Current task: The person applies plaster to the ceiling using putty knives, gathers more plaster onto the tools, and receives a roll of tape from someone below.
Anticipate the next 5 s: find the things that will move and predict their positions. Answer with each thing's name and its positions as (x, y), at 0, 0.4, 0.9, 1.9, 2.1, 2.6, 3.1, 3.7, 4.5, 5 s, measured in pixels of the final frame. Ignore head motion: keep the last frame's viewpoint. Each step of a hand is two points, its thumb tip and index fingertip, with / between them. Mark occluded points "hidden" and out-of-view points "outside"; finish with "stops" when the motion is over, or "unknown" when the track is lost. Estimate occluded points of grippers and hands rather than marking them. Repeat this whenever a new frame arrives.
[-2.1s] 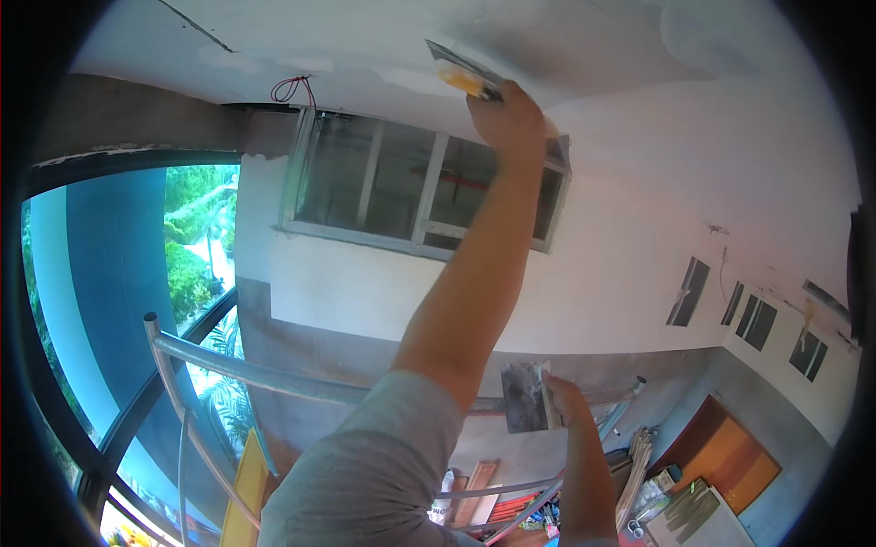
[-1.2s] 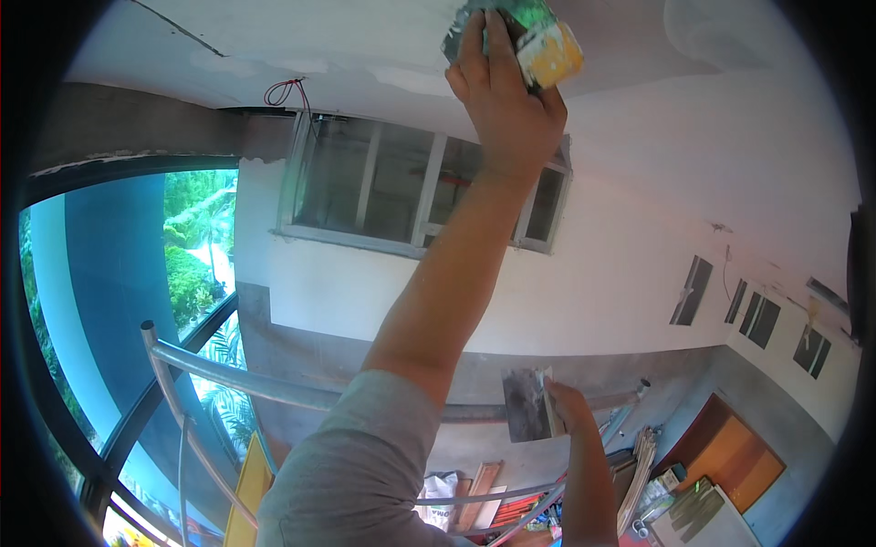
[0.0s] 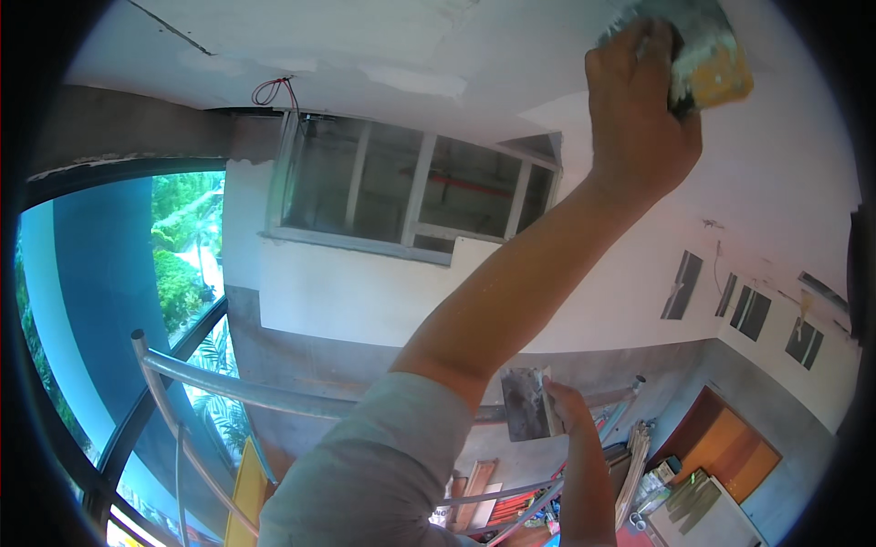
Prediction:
wide putty knife with yellow handle: (684, 52) (474, 42) (523, 96) (553, 321) (492, 389) (342, 350) (321, 358) (326, 359) (310, 345) (317, 347)
plaster-stained putty knife with pale handle: (531, 403) (528, 405) (537, 405) (535, 386) (519, 357) (495, 345) (492, 358) (486, 359) (472, 360) (477, 360)
left hand: (673, 92)/(639, 18) (507, 71)/(466, 29) (544, 102)/(522, 81) (538, 336)/(557, 304) (471, 416)/(493, 380) (324, 368)/(344, 345) (306, 366)/(324, 350) (305, 367)/(320, 352) (298, 359)/(293, 347) (303, 363)/(300, 351)
right hand: (546, 375)/(536, 383) (545, 376)/(535, 385) (549, 376)/(539, 384) (559, 368)/(537, 364) (535, 366)/(513, 357) (513, 336)/(493, 325) (514, 347)/(500, 338) (510, 347)/(501, 337) (491, 347)/(486, 339) (499, 346)/(493, 338)

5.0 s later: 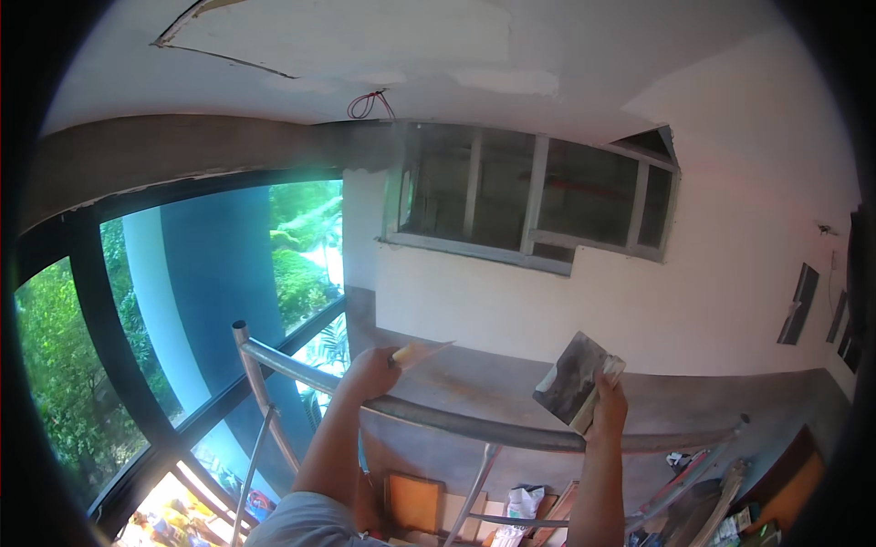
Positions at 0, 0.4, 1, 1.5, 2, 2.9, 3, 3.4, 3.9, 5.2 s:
wide putty knife with yellow handle: (415, 353) (424, 369) (429, 373) (427, 373) (417, 372) (315, 274) (277, 207) (277, 124) (290, 69) (234, 115)
plaster-stained putty knife with pale handle: (578, 382) (584, 383) (587, 383) (586, 384) (577, 308) (523, 365) (541, 369) (539, 386) (544, 386) (535, 384)
left hand: (398, 367)/(397, 355) (398, 371)/(415, 362) (399, 377)/(418, 367) (398, 379)/(416, 368) (381, 360)/(398, 358) (288, 279)/(297, 262) (280, 240)/(267, 216) (293, 131)/(294, 138) (315, 73)/(298, 73) (253, 112)/(250, 110)
right hand: (602, 369)/(598, 359) (607, 371)/(605, 359) (609, 373)/(607, 360) (608, 375)/(607, 363) (602, 332)/(611, 320) (525, 386)/(527, 373) (545, 371)/(553, 364) (549, 373)/(560, 375) (560, 374)/(568, 378) (558, 373)/(568, 381)

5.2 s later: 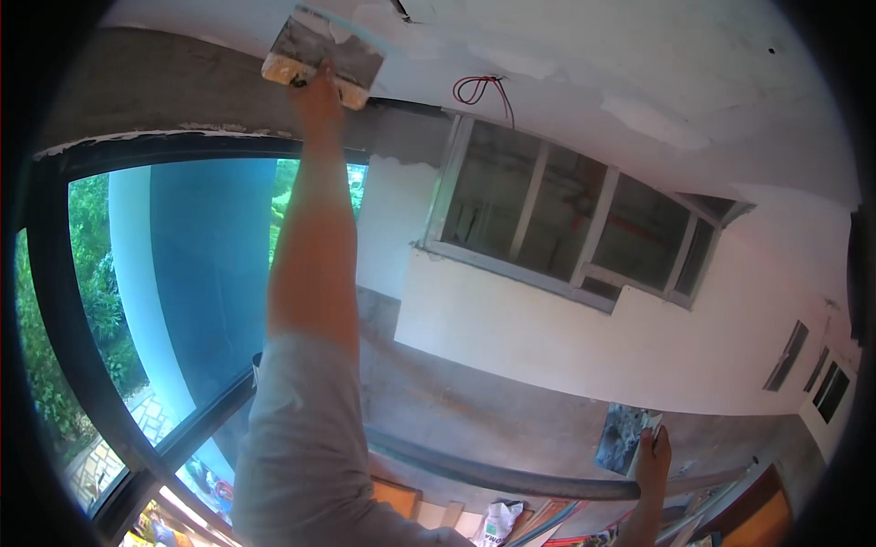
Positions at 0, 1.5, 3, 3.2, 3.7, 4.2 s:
wide putty knife with yellow handle: (324, 57) (391, 37) (549, 95) (644, 241) (617, 357) (613, 306)
plaster-stained putty knife with pale handle: (627, 439) (637, 445) (666, 436) (673, 398) (687, 380) (701, 343)
left hand: (355, 60)/(346, 58) (393, 34)/(371, 27) (568, 119)/(552, 102) (627, 270)/(635, 245) (598, 358)/(622, 349) (591, 324)/(622, 300)
right hand: (654, 431)/(655, 437) (656, 435)/(658, 441) (692, 431)/(683, 420) (698, 395)/(685, 382) (716, 383)/(703, 371) (714, 351)/(719, 347)

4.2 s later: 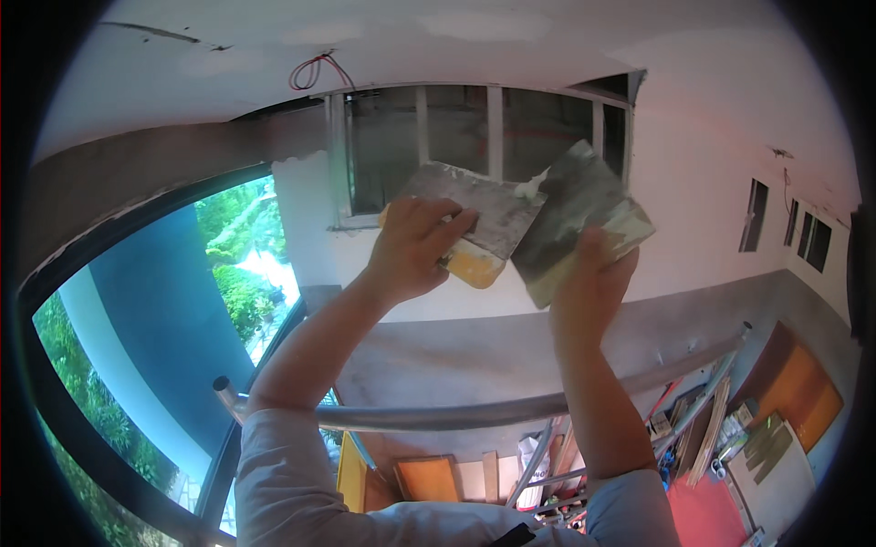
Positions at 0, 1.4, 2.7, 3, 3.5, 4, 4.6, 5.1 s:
wide putty knife with yellow handle: (465, 222) (206, 69) (222, 43) (258, 60) (205, 87) (521, 331) (643, 451) (626, 464)
plaster-stained putty knife with pale handle: (579, 223) (546, 345) (543, 345) (544, 342) (544, 346) (569, 372) outside outside
left hand: (453, 247)/(467, 213) (206, 63)/(184, 74) (246, 52)/(208, 54) (262, 67)/(237, 64) (218, 94)/(206, 83) (546, 296)/(547, 289) (638, 429)/(651, 437) (623, 444)/(633, 452)
right hand: (595, 227)/(609, 220) (558, 331)/(569, 325) (553, 331)/(564, 328) (553, 330)/(565, 327) (557, 332)/(566, 328) (612, 349)/(590, 336) outside/(726, 542) outside

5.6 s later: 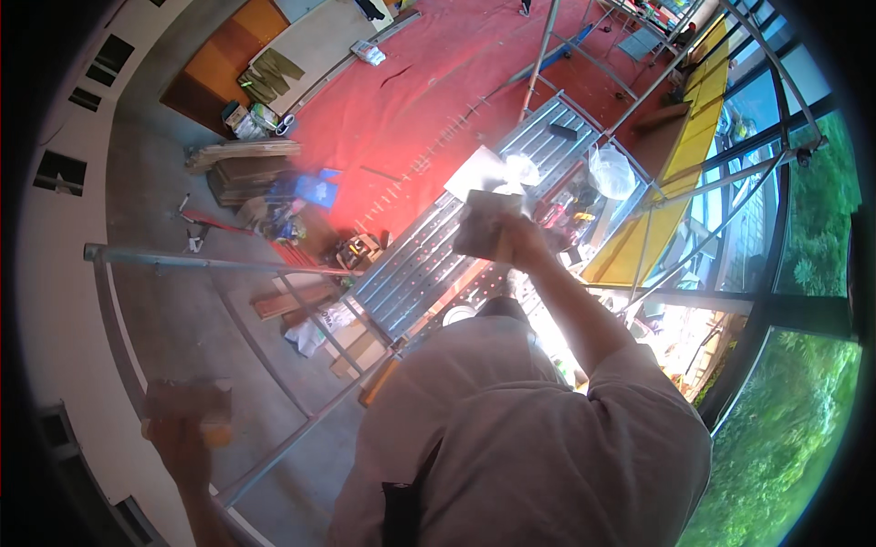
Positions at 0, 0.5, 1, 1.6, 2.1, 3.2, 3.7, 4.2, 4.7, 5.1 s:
wide putty knife with yellow handle: (189, 410) (115, 462) (120, 452) (341, 199) (467, 212) (485, 214) (486, 219) (504, 155) (409, 129) (128, 405)
plaster-stained putty knife with pale handle: (487, 226) (549, 204) (559, 238) (556, 255) (515, 293) (534, 287) (530, 272) (532, 168) (486, 97) (458, 135)
left hand: (196, 434)/(195, 426) (128, 451)/(121, 456) (128, 458)/(121, 463) (330, 210)/(327, 209) (456, 209)/(457, 210) (481, 215)/(483, 214) (480, 219)/(482, 218) (497, 169)/(507, 157) (393, 142)/(403, 121) (146, 432)/(123, 429)
right hand: (483, 221)/(480, 220) (553, 206)/(558, 200) (560, 237)/(561, 234) (554, 253)/(555, 255) (527, 287)/(523, 292) (546, 285)/(548, 287) (539, 268)/(540, 269) (543, 175)/(534, 176) (517, 89)/(497, 89) (474, 109)/(447, 115)

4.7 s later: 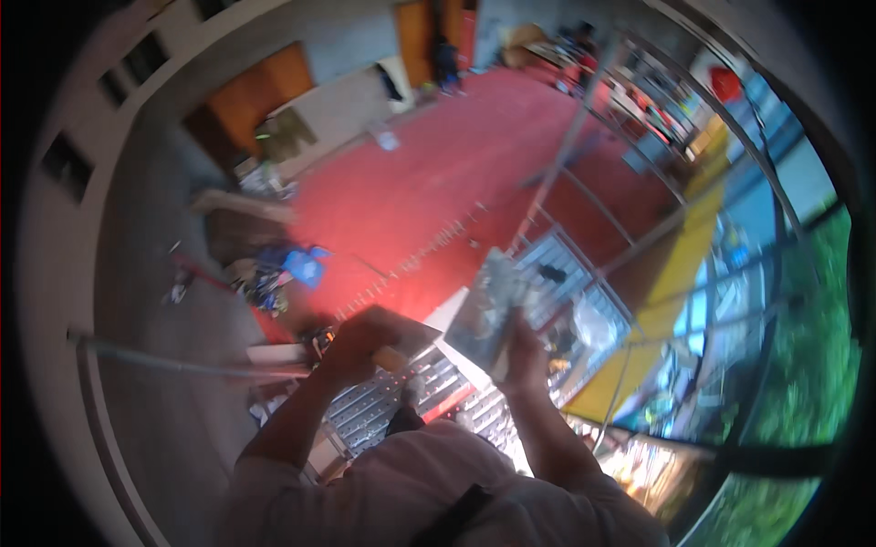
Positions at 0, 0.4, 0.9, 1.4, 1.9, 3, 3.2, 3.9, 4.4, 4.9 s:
wide putty knife with yellow handle: (397, 338) (103, 465) (141, 545) hidden outside hidden hidden hidden hidden hidden
plaster-stained putty knife with pale handle: (487, 315) (446, 355) (402, 367) (335, 421) (249, 464) (152, 528) (149, 541) hidden hidden hidden
left hand: (378, 347)/(392, 330) (117, 491)/(97, 483) unknown
right hand: (522, 315)/(502, 303) (470, 332)/(440, 328) (410, 349)/(383, 352) (344, 405)/(330, 418) (245, 452)/(237, 459) (149, 524)/(140, 518) (152, 542)/(141, 525) unknown

